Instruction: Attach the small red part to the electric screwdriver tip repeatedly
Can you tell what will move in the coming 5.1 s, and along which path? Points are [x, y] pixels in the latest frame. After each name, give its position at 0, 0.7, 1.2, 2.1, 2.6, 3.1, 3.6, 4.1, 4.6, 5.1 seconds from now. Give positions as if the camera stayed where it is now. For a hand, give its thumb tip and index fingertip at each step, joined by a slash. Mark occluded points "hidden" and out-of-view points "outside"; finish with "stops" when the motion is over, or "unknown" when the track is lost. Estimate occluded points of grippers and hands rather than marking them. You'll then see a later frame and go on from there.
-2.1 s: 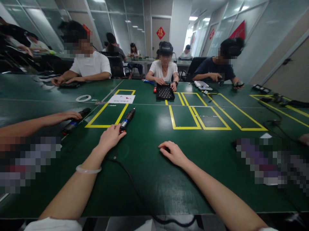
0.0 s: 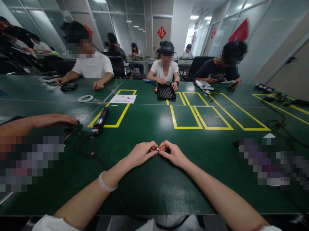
black and blue corded electric screwdriver: [101, 119] [101, 120] [126, 122] [159, 135] [159, 135] [144, 126] [108, 121] [107, 119] [105, 121] [105, 121]
small red part: [158, 149] [158, 150] [157, 150] [159, 147] [157, 147] [140, 136] [105, 129] [127, 138] [157, 151] [157, 150]
left hand: [158, 151]/[158, 151] [105, 131]/[97, 126] [129, 134]/[124, 126] [157, 152]/[158, 138] [159, 148]/[158, 135] [141, 138]/[140, 127] [107, 129]/[103, 122] [107, 125]/[104, 125] [157, 152]/[160, 148] [157, 155]/[158, 150]
right hand: [159, 153]/[159, 150] [160, 153]/[159, 151] [159, 152]/[159, 150] [160, 150]/[160, 147] [163, 149]/[159, 148] [164, 149]/[161, 147] [164, 149]/[161, 148] [163, 149]/[161, 149] [159, 157]/[156, 149] [159, 150]/[159, 154]

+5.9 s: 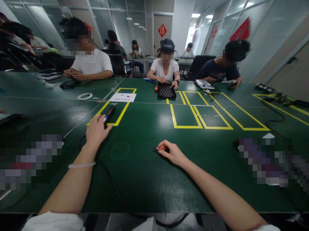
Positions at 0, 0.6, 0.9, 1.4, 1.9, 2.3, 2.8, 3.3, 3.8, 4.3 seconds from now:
black and blue corded electric screwdriver: [106, 117] [115, 120] [136, 123] [161, 136] [161, 136] [162, 136] [147, 127] [107, 118] stops
small red part: [157, 148] [157, 149] [156, 149] [157, 148] [157, 149] [157, 148] [140, 136] [145, 139] [150, 143] [156, 146]
left hand: [113, 124]/[106, 116] [117, 132]/[112, 123] [135, 137]/[133, 127] [154, 153]/[158, 139] [154, 154]/[159, 139] [158, 151]/[160, 137] [143, 138]/[142, 127] [107, 127]/[101, 122] [107, 124]/[105, 124] [155, 148]/[158, 141]

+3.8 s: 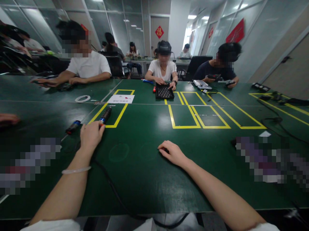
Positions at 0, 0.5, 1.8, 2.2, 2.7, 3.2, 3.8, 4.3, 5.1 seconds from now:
black and blue corded electric screwdriver: [104, 119] [102, 121] [102, 121] [101, 120] [115, 122] [151, 132] [158, 137] [158, 136] [106, 121]
small red part: [148, 144] [154, 147] [157, 147] [157, 149] [155, 150] [157, 148] [157, 148] [155, 148] [104, 129]
left hand: [105, 126]/[102, 126] [152, 149]/[156, 142] [142, 135]/[142, 133] [103, 133]/[96, 128] [119, 135]/[113, 128] [148, 149]/[149, 136] [154, 155]/[156, 140] [156, 150]/[155, 138] [108, 129]/[102, 122]

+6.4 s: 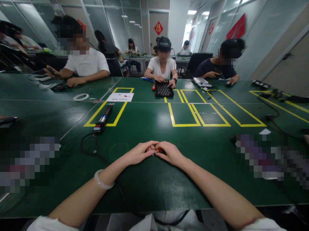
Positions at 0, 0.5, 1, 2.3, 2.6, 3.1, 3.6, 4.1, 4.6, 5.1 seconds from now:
black and blue corded electric screwdriver: [103, 119] [103, 119] [103, 119] [103, 119] [103, 119] [104, 118] [106, 118] [135, 124] [154, 133] [157, 134]
left hand: [155, 151]/[161, 144] [154, 151]/[160, 142] [154, 151]/[160, 142] [156, 150]/[157, 148] [155, 150]/[156, 149] [107, 127]/[99, 120] [111, 129]/[104, 123] [137, 137]/[133, 128] [153, 150]/[152, 138] [155, 151]/[155, 138]
right hand: [157, 154]/[156, 152] [158, 152]/[158, 149] [158, 151]/[158, 149] [158, 150]/[158, 148] [158, 150]/[159, 148] stops

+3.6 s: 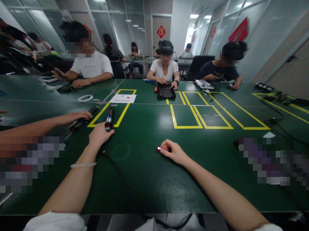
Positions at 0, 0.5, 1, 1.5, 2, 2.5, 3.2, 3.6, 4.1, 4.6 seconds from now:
black and blue corded electric screwdriver: [110, 119] [138, 125] [157, 134] [160, 135] [161, 134] [141, 124] [105, 119] stops
small red part: [158, 149] [159, 147] [160, 146] [160, 147] [158, 147] [138, 134] [103, 128] [103, 126] [155, 145] [159, 150]
left hand: [114, 129]/[108, 124] [140, 138]/[136, 129] [155, 151]/[155, 139] [157, 152]/[157, 139] [160, 148]/[161, 135] [140, 136]/[141, 126] [106, 130]/[102, 123] [106, 128]/[100, 127] [153, 147]/[158, 140] [158, 154]/[160, 149]

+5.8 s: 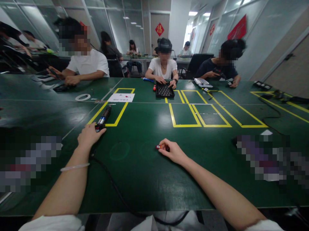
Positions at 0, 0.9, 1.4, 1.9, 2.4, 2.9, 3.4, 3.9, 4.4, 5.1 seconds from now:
black and blue corded electric screwdriver: [103, 120] [142, 126] [161, 136] [160, 136] [155, 130] [114, 119] [103, 118] stops
small red part: [157, 147] [158, 146] [158, 147] [157, 148] [151, 142] [111, 128] [102, 127] [147, 137] [159, 149] [158, 147]
left hand: [106, 129]/[96, 124] [142, 141]/[139, 130] [157, 153]/[158, 138] [158, 152]/[158, 138] [152, 144]/[152, 131] [114, 128]/[109, 121] [104, 128]/[98, 127] [146, 139]/[150, 137] [157, 151]/[161, 143] [157, 150]/[157, 149]

